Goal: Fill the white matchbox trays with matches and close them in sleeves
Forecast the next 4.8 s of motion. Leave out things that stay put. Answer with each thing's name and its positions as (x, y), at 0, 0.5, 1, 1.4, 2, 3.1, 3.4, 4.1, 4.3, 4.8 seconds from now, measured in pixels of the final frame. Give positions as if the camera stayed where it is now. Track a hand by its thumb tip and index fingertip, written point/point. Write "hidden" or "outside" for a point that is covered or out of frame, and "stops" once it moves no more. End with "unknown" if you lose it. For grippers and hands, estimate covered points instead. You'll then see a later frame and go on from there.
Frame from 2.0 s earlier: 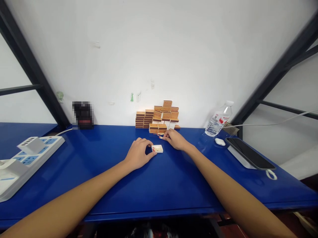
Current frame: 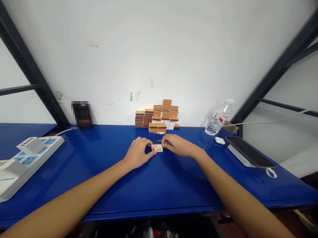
small bunch of matches: (161, 134) (161, 134) (161, 135) (160, 136) (163, 137) (157, 146) (157, 147) (158, 147) (157, 147) hidden
right hand: (163, 145)/(164, 147) (164, 139)/(164, 139) (160, 141)/(160, 142) (163, 136)/(162, 135) (167, 137)/(166, 139) (159, 146)/(159, 147) (158, 146)/(159, 148) (159, 145)/(158, 147) (157, 147)/(156, 149) (161, 138)/(162, 140)

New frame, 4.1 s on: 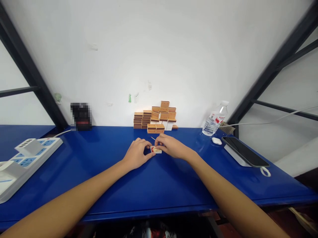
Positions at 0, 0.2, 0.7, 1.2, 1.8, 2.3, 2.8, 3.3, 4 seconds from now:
right hand: (157, 146)/(156, 148) (155, 148)/(154, 150) (159, 139)/(160, 141) (162, 140)/(164, 141) (161, 144)/(162, 146) (161, 143)/(166, 146) (166, 141)/(167, 143) (162, 136)/(163, 136) (153, 138)/(156, 140)

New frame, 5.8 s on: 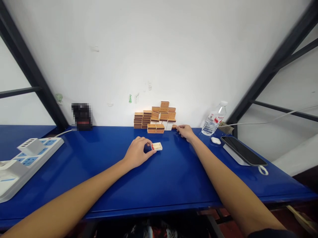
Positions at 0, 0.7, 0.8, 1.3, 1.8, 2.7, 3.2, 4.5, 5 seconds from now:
white matchbox tray: (157, 146) (150, 139) (149, 138) (148, 135) (148, 135) (149, 137) (150, 138) (149, 136) (147, 135)
orange matchbox sleeve: (174, 127) (175, 128) (174, 128) (174, 127) (174, 128) (170, 133) (160, 137) (158, 135) (161, 134)
left hand: (155, 150)/(152, 147) (149, 142)/(146, 140) (148, 141)/(145, 139) (147, 139)/(143, 137) (146, 139)/(143, 136) (148, 140)/(145, 137) (149, 142)/(147, 138) (149, 142)/(148, 138) (148, 142)/(146, 136)
right hand: (175, 127)/(176, 130) (175, 127)/(177, 130) (175, 127)/(177, 130) (175, 128)/(177, 130) (175, 130)/(176, 130) (175, 132)/(172, 132) (165, 134)/(161, 135) (161, 135)/(159, 134) (163, 134)/(162, 133)

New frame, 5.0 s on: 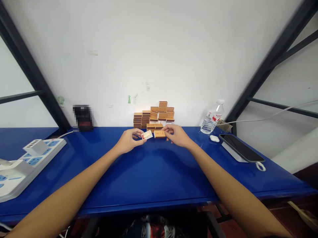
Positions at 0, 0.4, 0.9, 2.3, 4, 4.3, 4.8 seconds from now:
white matchbox tray: (147, 135) (149, 138) (148, 136) (148, 142) hidden hidden hidden
orange matchbox sleeve: (160, 134) (159, 136) (157, 136) (152, 141) (135, 114) (138, 112) (138, 112)
left hand: (147, 141)/(145, 135) (148, 142)/(148, 136) (148, 140)/(147, 134) (154, 146)/(150, 139) (137, 117)/(134, 115) (143, 141)/(141, 140) (142, 146)/(134, 148)
right hand: (162, 133)/(161, 133) (162, 134)/(160, 135) (161, 134)/(158, 134) (154, 130)/(146, 132) unknown

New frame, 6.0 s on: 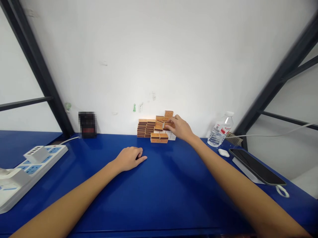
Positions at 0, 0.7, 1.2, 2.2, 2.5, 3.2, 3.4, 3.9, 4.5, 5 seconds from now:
left hand: (146, 157)/(138, 159) (146, 157)/(138, 159) (146, 157)/(138, 159) (146, 157)/(138, 159) (146, 157)/(138, 159) (148, 145)/(144, 146) (154, 142)/(149, 143) (159, 140)/(154, 141) (163, 138)/(154, 140) (162, 130)/(155, 132)
right hand: (168, 126)/(168, 122) (163, 124)/(165, 123) (162, 125)/(162, 120) (163, 122)/(161, 121) (157, 128)/(161, 125) (166, 137)/(173, 140) (165, 142)/(170, 144) (169, 140)/(174, 143) (176, 131)/(180, 135) (175, 130)/(178, 134)

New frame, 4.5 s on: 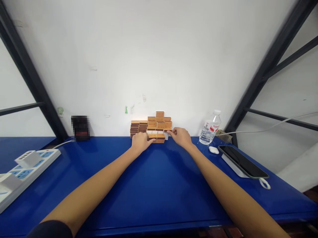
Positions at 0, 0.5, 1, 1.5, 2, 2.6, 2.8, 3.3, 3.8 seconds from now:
orange matchbox sleeve: (135, 122) (135, 122) (135, 122) (135, 122) (136, 122) (140, 122) (141, 123) (141, 124) (142, 150)
left hand: (155, 139)/(147, 141) (154, 131)/(147, 133) (157, 126)/(150, 130) (154, 128)/(146, 131) (145, 125)/(139, 123) (147, 126)/(142, 123) (147, 127)/(142, 123) (146, 126)/(142, 123) (146, 153)/(141, 147)
right hand: (168, 132)/(172, 136) (167, 130)/(171, 134) (168, 127)/(170, 130) (168, 129)/(169, 130) (171, 129)/(173, 132) (176, 130)/(177, 134) stops

